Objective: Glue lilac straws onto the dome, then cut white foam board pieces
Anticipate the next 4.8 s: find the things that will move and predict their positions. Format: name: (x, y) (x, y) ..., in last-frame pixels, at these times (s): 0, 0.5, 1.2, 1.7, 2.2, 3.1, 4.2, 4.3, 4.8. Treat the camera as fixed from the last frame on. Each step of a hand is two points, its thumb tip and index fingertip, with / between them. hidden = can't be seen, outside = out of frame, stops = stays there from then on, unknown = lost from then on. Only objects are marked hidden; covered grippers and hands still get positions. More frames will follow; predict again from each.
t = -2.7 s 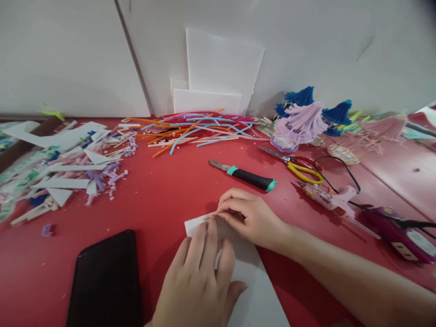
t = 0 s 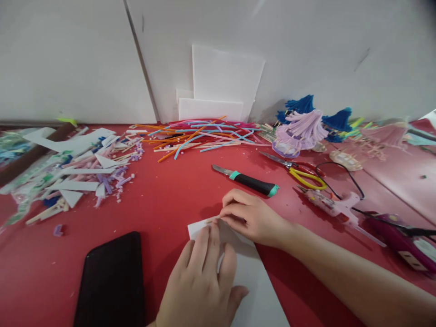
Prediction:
black and teal utility knife: (247, 181) (247, 181) (247, 181) (239, 176) (239, 185) (240, 205) (240, 209) (240, 209) (243, 206)
right hand: (224, 217)/(219, 220) (224, 217)/(219, 220) (231, 196)/(226, 190) (235, 180)/(233, 176) unknown

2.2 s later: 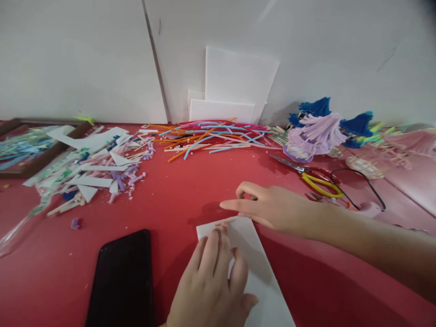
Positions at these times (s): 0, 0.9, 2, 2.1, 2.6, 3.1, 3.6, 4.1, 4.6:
black and teal utility knife: (249, 189) (250, 209) (250, 213) (250, 213) (253, 211) (259, 209) (266, 207) (267, 183) (249, 190)
left hand: (250, 297)/(237, 252) (250, 294)/(236, 250) (251, 296)/(234, 250) (251, 296)/(234, 249) (250, 296)/(233, 249) (248, 286)/(234, 248) (247, 287)/(234, 248) (250, 292)/(233, 249) (253, 296)/(238, 252)

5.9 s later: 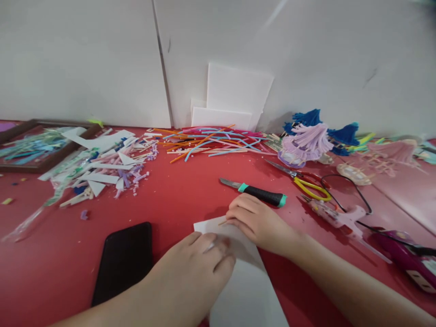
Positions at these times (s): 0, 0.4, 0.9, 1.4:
white foam board sheet: (241, 277) (239, 270) (253, 281) (254, 281)
small wooden stick: (225, 223) (240, 207) (236, 204) (243, 202)
left hand: (220, 302)/(231, 257) (209, 323)/(247, 286) (227, 319)/(237, 252) (228, 312)/(235, 253)
right hand: (230, 218)/(228, 223) (249, 203)/(246, 210) (243, 203)/(235, 205) (245, 205)/(239, 210)

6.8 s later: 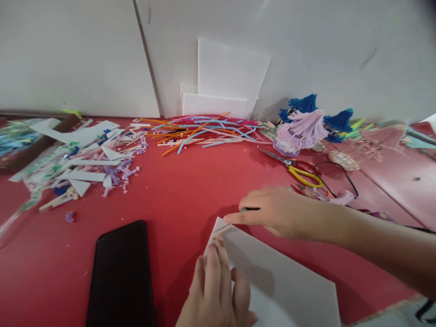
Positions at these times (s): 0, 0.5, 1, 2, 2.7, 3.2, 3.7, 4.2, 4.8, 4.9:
black and teal utility knife: (251, 209) (248, 211) (246, 212) (252, 210) (259, 207) (260, 190) (252, 187) (262, 193) stops
white foam board sheet: (266, 289) (266, 289) (266, 289) (266, 289) (266, 289) (266, 289) (266, 289) (260, 276) (254, 261) (255, 257)
small wooden stick: (223, 231) (221, 233) (220, 234) (222, 232) (223, 233) (223, 232) (223, 232) (223, 240) (236, 215) (237, 213)
right hand: (259, 213)/(225, 222) (251, 218)/(227, 225) (250, 221)/(224, 227) (256, 215)/(235, 223) (266, 209)/(242, 218) (263, 198)/(233, 194) (248, 203)/(237, 192) (232, 231)/(228, 238) (250, 214)/(246, 223) (249, 212)/(245, 220)

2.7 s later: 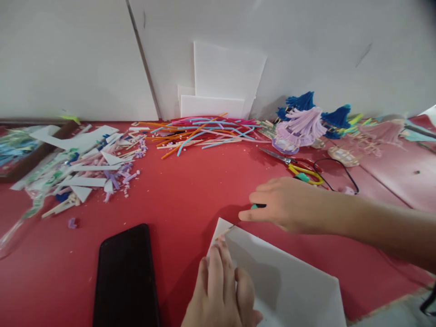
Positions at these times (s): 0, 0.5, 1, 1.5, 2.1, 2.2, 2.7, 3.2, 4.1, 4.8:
black and teal utility knife: (260, 206) (260, 189) (253, 187) (262, 193) stops
white foam board sheet: (269, 288) (269, 288) (269, 288) (263, 274) (257, 261) (257, 256) (257, 250) (251, 261) (252, 269) (257, 266)
small wooden stick: (225, 233) (225, 233) (225, 233) (225, 241) (237, 215) (238, 214) (232, 213) (224, 233) (226, 237) (216, 224)
right hand: (266, 208)/(244, 219) (264, 198)/(234, 194) (249, 203)/(237, 193) (234, 232)/(230, 239) (252, 214)/(248, 223) (250, 212)/(246, 220) (240, 213)/(238, 222) (233, 228)/(228, 229) (234, 233)/(234, 235) (232, 227)/(224, 228)

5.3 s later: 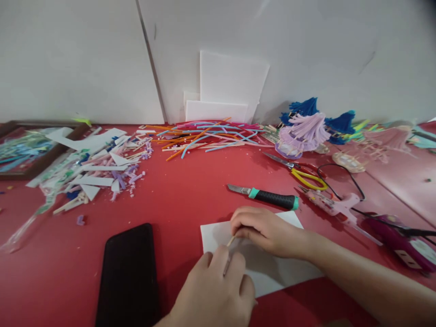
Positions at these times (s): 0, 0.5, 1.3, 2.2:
small wooden stick: (231, 242) (222, 235) (225, 237) (222, 232)
left hand: (242, 284)/(240, 290) (255, 295)/(242, 257) (252, 292)/(248, 266) (237, 277)/(241, 256)
right hand: (235, 230)/(234, 241) (230, 230)/(225, 237) (236, 238)/(229, 238) (232, 237)/(225, 236)

